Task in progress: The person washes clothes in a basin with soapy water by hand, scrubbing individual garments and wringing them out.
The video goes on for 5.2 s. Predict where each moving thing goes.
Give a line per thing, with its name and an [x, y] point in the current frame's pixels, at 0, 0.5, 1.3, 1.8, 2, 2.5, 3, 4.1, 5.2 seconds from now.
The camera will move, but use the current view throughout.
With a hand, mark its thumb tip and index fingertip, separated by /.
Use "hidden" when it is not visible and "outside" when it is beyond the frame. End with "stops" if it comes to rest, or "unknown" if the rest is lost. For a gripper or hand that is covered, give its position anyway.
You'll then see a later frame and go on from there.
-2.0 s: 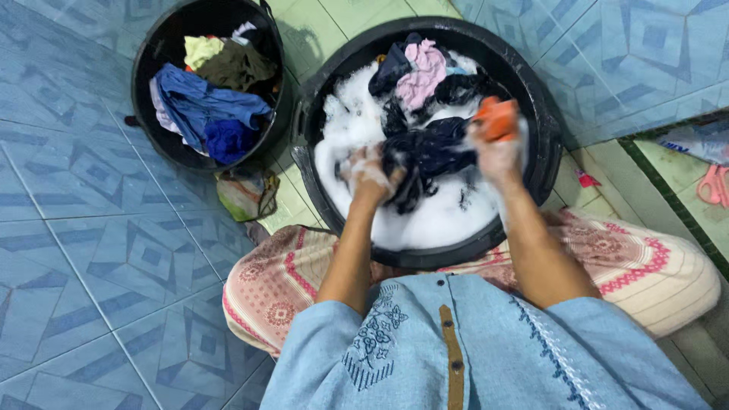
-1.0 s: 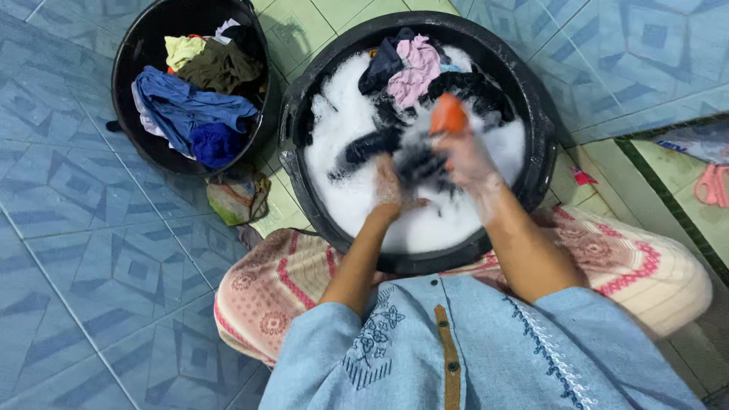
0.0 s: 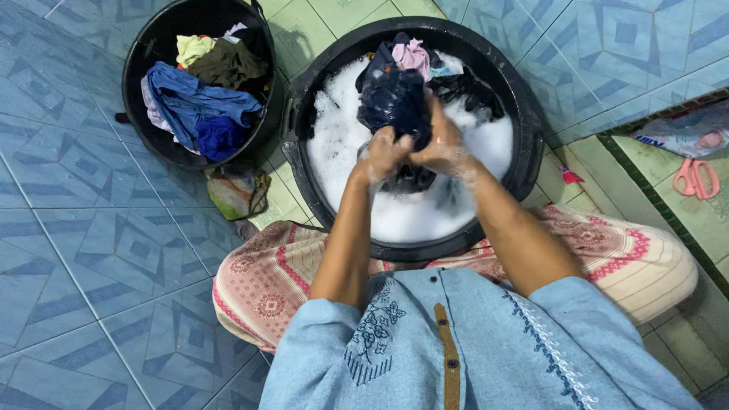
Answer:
navy garment with orange patch: [396, 112] [383, 153] [467, 158] [407, 147] [411, 133] [409, 180] [445, 180] [409, 171] [416, 115]
left hand: [419, 140]/[405, 137] [373, 188]/[329, 143] [396, 198]/[387, 174] [409, 174]/[386, 124] [405, 159]/[385, 111] [415, 213]/[398, 184] [406, 220]/[395, 192] [427, 201]/[403, 158] [405, 135]/[368, 101]
right hand: [394, 154]/[416, 86] [425, 166]/[422, 143] [420, 195]/[413, 179] [406, 157]/[407, 125] [421, 139]/[418, 115] [422, 189]/[420, 170] [429, 165]/[418, 147] [418, 175]/[420, 163] [440, 129]/[445, 74]

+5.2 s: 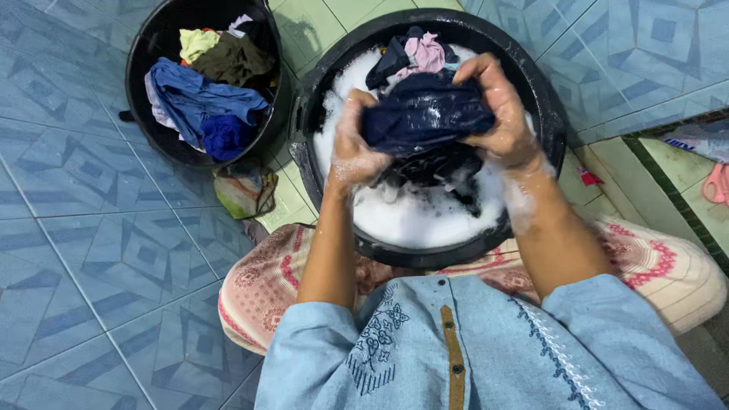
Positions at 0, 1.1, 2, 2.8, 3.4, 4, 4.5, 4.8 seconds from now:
navy garment with orange patch: [427, 120] [479, 175] [429, 115] [420, 127] [413, 136] [437, 164] [437, 159] [437, 156]
left hand: [414, 139]/[377, 104] [437, 194]/[410, 161] [393, 147]/[378, 109] [423, 196]/[410, 167] [414, 146]/[392, 132] [428, 201]/[412, 154] [428, 194]/[417, 176] [426, 203]/[414, 183]
right hand: [453, 136]/[459, 78] [450, 204]/[447, 187] [456, 128]/[475, 79] [433, 189]/[424, 174] [414, 158]/[409, 95] [445, 165]/[441, 138] [440, 184]/[434, 168] [446, 157]/[433, 130]

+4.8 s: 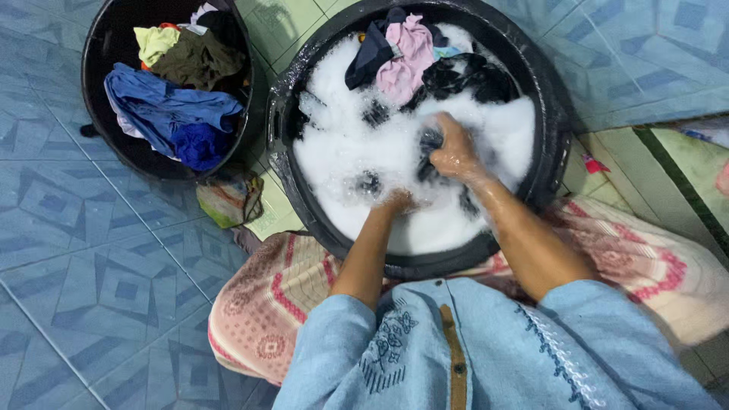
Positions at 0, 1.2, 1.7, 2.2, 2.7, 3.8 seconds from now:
navy garment with orange patch: [429, 151] hidden [426, 155] [414, 143] [424, 147] [422, 118]
left hand: [419, 199]/[406, 177] [426, 221]/[401, 187] [429, 206]/[408, 173] [414, 161]/[380, 128] [417, 198]/[392, 161] [419, 150]/[377, 120]
right hand: [440, 155]/[424, 126] [421, 176]/[416, 155] [431, 161]/[418, 133] [436, 167]/[414, 122] [427, 164]/[416, 138] [454, 160]/[438, 66]

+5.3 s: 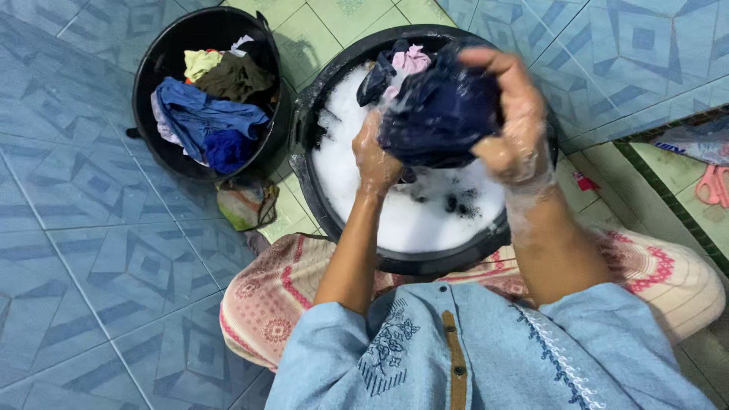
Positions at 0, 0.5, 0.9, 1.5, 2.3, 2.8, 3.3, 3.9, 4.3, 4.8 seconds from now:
navy garment with orange patch: [439, 112] [419, 172] [415, 164] [407, 149] [433, 164] [428, 150] [421, 127] [422, 164] [420, 160] [416, 155]
left hand: [406, 138]/[393, 125] [417, 210]/[392, 163] [426, 187]/[398, 166] [424, 166]/[395, 141] [428, 212]/[403, 162] [428, 195]/[392, 163] [431, 149]/[362, 111] [422, 208]/[391, 159] [426, 202]/[401, 178] [424, 170]/[407, 148]
right hand: [474, 138]/[462, 70] [431, 172]/[425, 142] [428, 193]/[423, 175] [416, 155]/[400, 125] [437, 183]/[433, 160] [436, 192]/[430, 175] [429, 148]/[430, 100] [428, 173]/[430, 141] [430, 201]/[433, 178] [420, 162]/[418, 133]

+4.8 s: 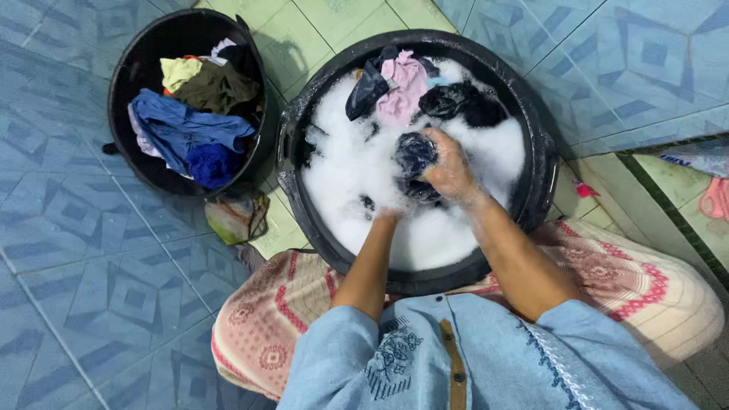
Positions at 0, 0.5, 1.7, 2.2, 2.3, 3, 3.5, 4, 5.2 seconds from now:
navy garment with orange patch: [416, 159] [420, 160] [423, 162] [402, 184] [409, 186] [434, 187] [418, 153] [394, 131] [395, 161]
left hand: [423, 175]/[406, 151] [415, 183]/[386, 145] [418, 170]/[402, 146] [401, 204]/[370, 169] [408, 222]/[379, 175] [417, 212]/[395, 178] [427, 188]/[408, 136] [384, 152]/[384, 127] [404, 223]/[386, 191]
right hand: [421, 169]/[418, 137] [425, 161]/[442, 123] [430, 174]/[420, 132] [421, 182]/[415, 151] [421, 189]/[420, 161] [436, 180]/[428, 166] [430, 173]/[421, 109] [389, 183]/[392, 153] [431, 193]/[422, 174]

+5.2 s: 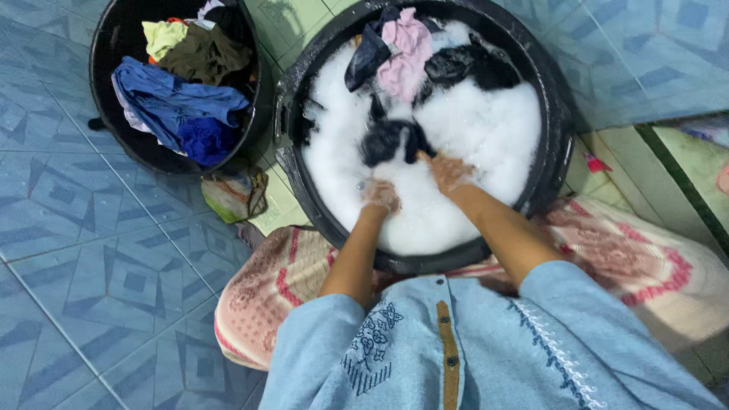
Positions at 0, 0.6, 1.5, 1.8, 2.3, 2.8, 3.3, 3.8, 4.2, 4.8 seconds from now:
navy garment with orange patch: [395, 141] [431, 136] [394, 143] [396, 142] [410, 169] [404, 175] [414, 178] [430, 174] [427, 174] [420, 208]
left hand: [406, 206]/[386, 173] [410, 144]/[418, 140] [408, 124]/[418, 132] [408, 131]/[413, 127] [396, 126]/[403, 148] [390, 121]/[402, 118] [398, 144]/[409, 139] [406, 130]/[419, 138] [382, 132]/[404, 116] [411, 154]/[405, 151]
right hand: [434, 174]/[424, 154] [456, 150]/[449, 112] [403, 184]/[413, 173] [428, 138]/[425, 140] [394, 120]/[402, 109] [442, 134]/[414, 128] [397, 127]/[406, 122] [451, 88]/[422, 91] [408, 93]/[436, 72] [377, 138]/[393, 138]

